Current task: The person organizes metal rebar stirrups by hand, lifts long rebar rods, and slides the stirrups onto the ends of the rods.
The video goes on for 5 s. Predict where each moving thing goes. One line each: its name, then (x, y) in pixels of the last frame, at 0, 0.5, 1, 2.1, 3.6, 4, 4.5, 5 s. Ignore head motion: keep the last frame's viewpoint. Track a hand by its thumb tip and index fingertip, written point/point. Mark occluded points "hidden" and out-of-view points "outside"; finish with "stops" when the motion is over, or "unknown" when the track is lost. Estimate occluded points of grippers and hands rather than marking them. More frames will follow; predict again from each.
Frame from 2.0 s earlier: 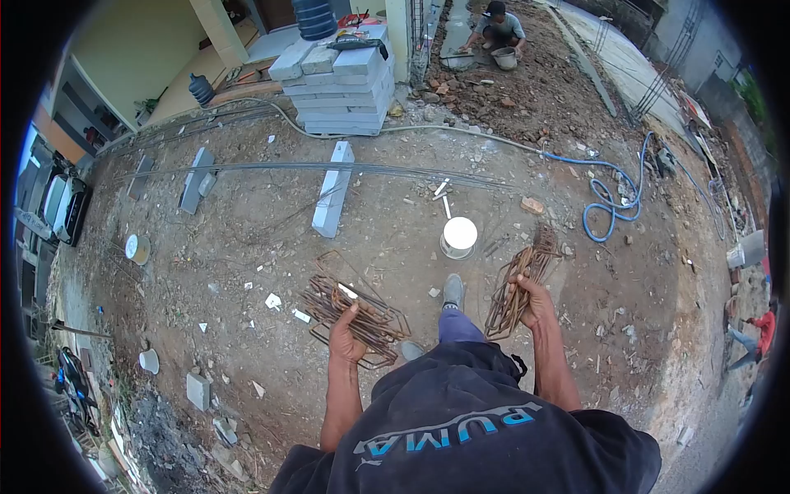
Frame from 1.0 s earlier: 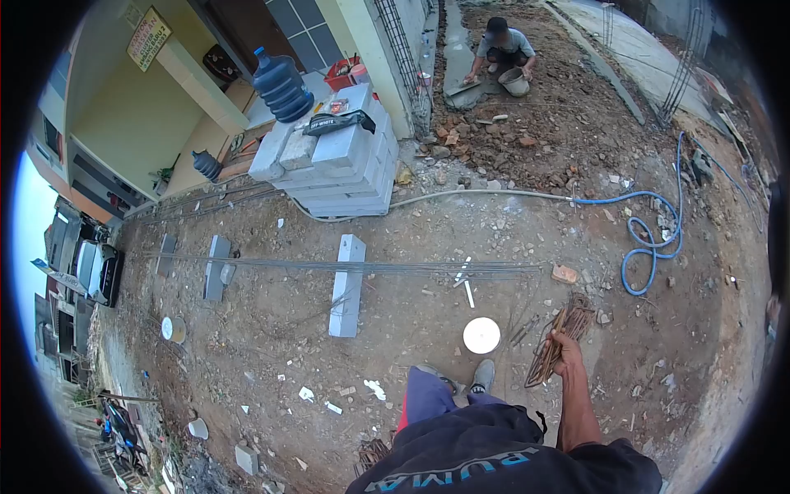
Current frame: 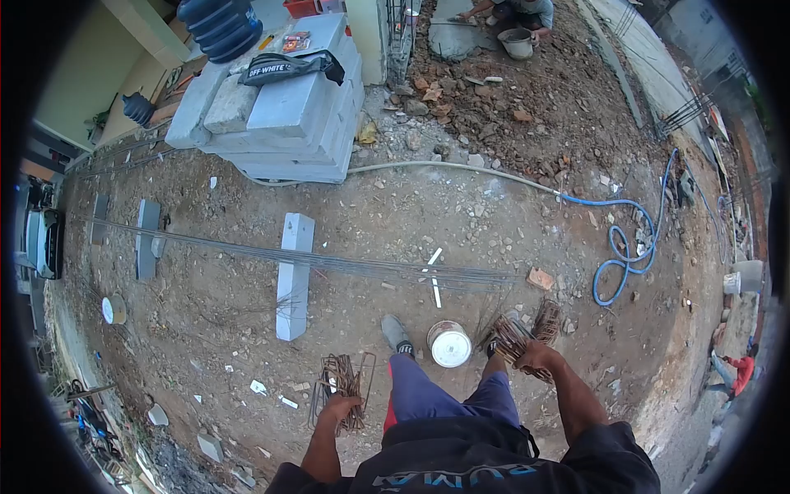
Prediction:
large bundle of rusty rebar stirrups: (344, 389) (392, 437) (384, 374) (447, 313) (527, 301) (520, 305) (493, 330) (436, 334)
bundle of rusty rebar stirrups: (521, 347) (496, 318) (466, 306) (452, 296) stops
left hand: (361, 401)/(354, 404) (409, 449)/(403, 451) (399, 392)/(394, 389) (457, 326)/(453, 320) (535, 306)/(531, 308) (528, 312)/(525, 312) (501, 333)/(497, 331) (435, 333)/(439, 336)
right hand: (516, 366)/(515, 352) (494, 319)/(492, 317) (468, 312)/(463, 304) (475, 317)/(475, 316) (534, 308)/(533, 307) (530, 314)/(524, 313) (503, 333)/(496, 334) (442, 329)/(438, 332)

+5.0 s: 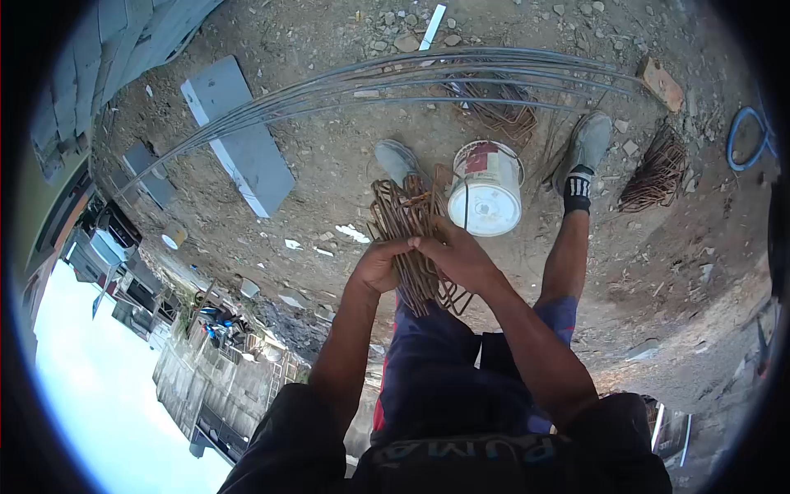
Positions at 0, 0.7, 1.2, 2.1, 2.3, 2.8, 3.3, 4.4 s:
large bundle of rusty rebar stirrups: (413, 241) (388, 165) (387, 175) (363, 130) (364, 127) (367, 127) (371, 131) (368, 153)
left hand: (412, 237)/(427, 233) (377, 153)/(389, 156) (373, 170)/(387, 170) (362, 139)/(367, 134) (363, 138)/(366, 133) (362, 128)/(370, 128) (366, 131)/(374, 127) (359, 157)/(368, 152)
right hand: (419, 240)/(422, 230) (396, 155)/(401, 163) (385, 164)/(393, 173) (359, 146)/(377, 134) (362, 145)/(379, 132) (364, 144)/(393, 119) (380, 139)/(392, 130) (380, 160)/(386, 151)

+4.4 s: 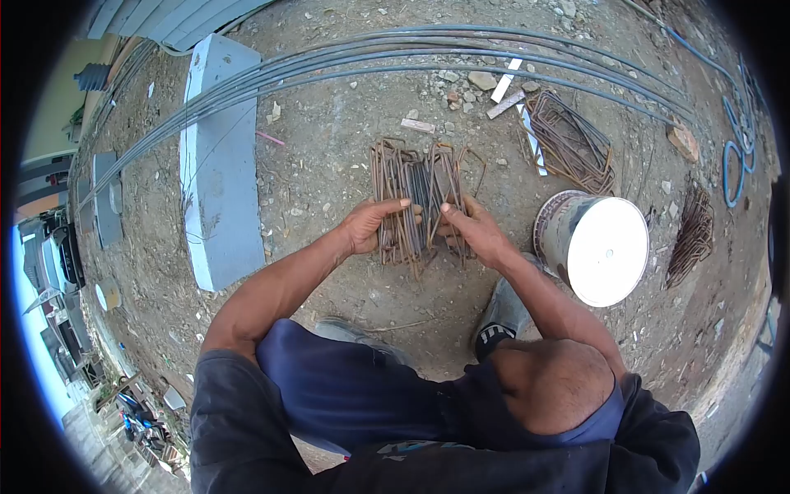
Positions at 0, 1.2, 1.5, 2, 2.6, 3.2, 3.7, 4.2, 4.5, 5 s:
large bundle of rusty rebar stirrups: (420, 201) (414, 208) (411, 208) (409, 208) stops
small bunch of rusty rebar stirrups: hidden hidden hidden hidden (451, 192) (455, 188) (462, 214) (453, 209) (452, 206) (471, 223)
right hand: (446, 206)/(445, 205) (453, 200)/(439, 207) (461, 194)/(442, 204) (445, 196)/(446, 198) (445, 204)/(452, 202) (460, 202)/(463, 201) (474, 229)/(457, 211) (438, 209)/(437, 212) (435, 202)/(439, 201) (469, 198)/(464, 204)

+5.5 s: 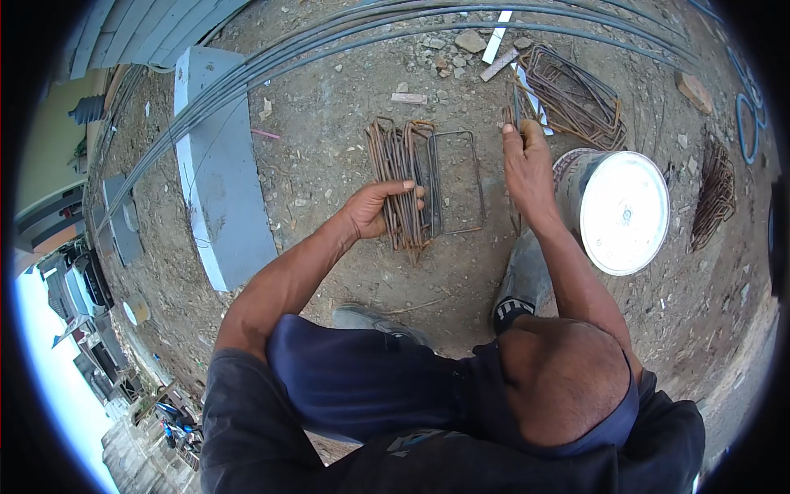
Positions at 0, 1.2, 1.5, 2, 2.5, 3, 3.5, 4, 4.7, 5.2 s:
small bunch of rusty rebar stirrups: (515, 154) (488, 133) (462, 180) (462, 163) (467, 178) (453, 183) (466, 181) (520, 169) (472, 162) (464, 183)
left hand: (409, 182)/(417, 186) (396, 179)/(399, 180) (402, 178)/(404, 181) (405, 178)/(409, 182) (411, 179)/(417, 186) (418, 187)/(424, 184) (407, 185)/(410, 187) (404, 186)/(408, 188) (410, 185)/(413, 188) (409, 187)/(416, 189)
right hand: (504, 129)/(506, 138) (466, 166)/(468, 152) (459, 216)/(447, 208) (453, 138)/(438, 137) (455, 152)/(440, 155) (424, 168)/(425, 169) (455, 165)/(457, 166) (501, 156)/(501, 154) (443, 156)/(453, 152) (442, 170)/(444, 169)

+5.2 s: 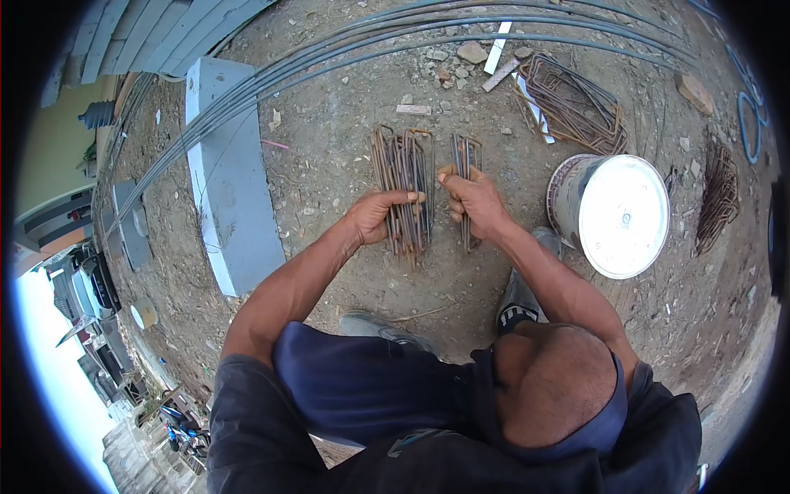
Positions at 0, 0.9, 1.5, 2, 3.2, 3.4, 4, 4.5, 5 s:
large bundle of rusty rebar stirrups: (402, 193) (401, 196) (403, 197) (403, 197) (404, 200) (395, 192) (400, 189) (386, 185) (412, 180)
small bunch of rusty rebar stirrups: (467, 191) (464, 192) (454, 187) (463, 187) (438, 191) (451, 199) (441, 185) (507, 185) (475, 194)
left hand: (414, 196)/(421, 198) (413, 198)/(418, 195) (417, 200)/(426, 195) (412, 202)/(414, 199) (419, 200)/(426, 207) (418, 193)/(422, 196) (428, 189)/(437, 189) (406, 194)/(407, 189) (420, 226)/(423, 210)
right hand: (445, 179)/(447, 178) (442, 176)/(446, 176) (433, 172)/(438, 174) (444, 170)/(453, 171) (421, 217)/(416, 215) (439, 186)/(432, 192) (425, 168)/(422, 169) (488, 150)/(485, 160) (467, 159)/(461, 168)

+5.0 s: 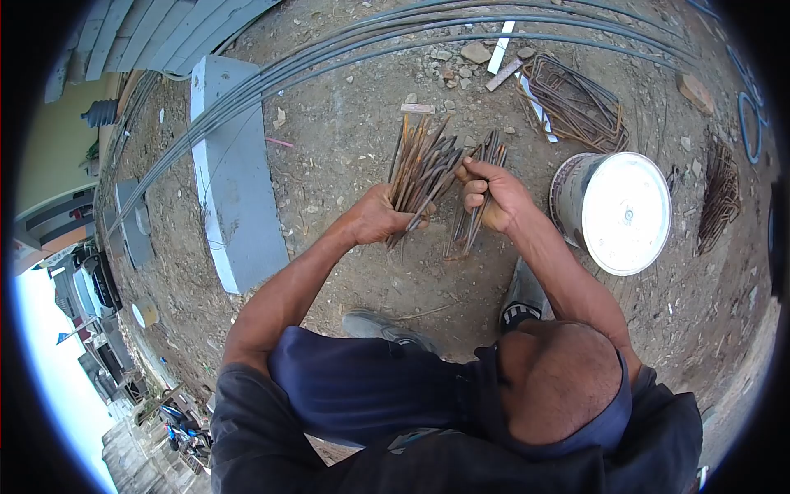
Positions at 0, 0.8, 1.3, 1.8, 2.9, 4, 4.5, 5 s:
large bundle of rusty rebar stirrups: (417, 177) (380, 181) (387, 176) (397, 183) (411, 215) (415, 204) (402, 199) (393, 193)
small bunch of rusty rebar stirrups: (479, 191) (496, 181) (462, 223) (474, 214) (471, 187) (468, 200) (471, 197) (475, 194)
left hand: (425, 222)/(427, 207) (399, 192)/(397, 180) (416, 187)/(412, 176) (417, 191)/(411, 188) (433, 210)/(432, 216) (427, 209)/(431, 201) (418, 200)/(418, 193) (403, 206)/(405, 196)
right hand: (471, 156)/(465, 165) (498, 161)/(490, 157) (451, 203)/(439, 206) (460, 189)/(442, 202) (464, 161)/(446, 165) (447, 191)/(450, 194) (460, 183)/(460, 185) (461, 177)/(464, 183)

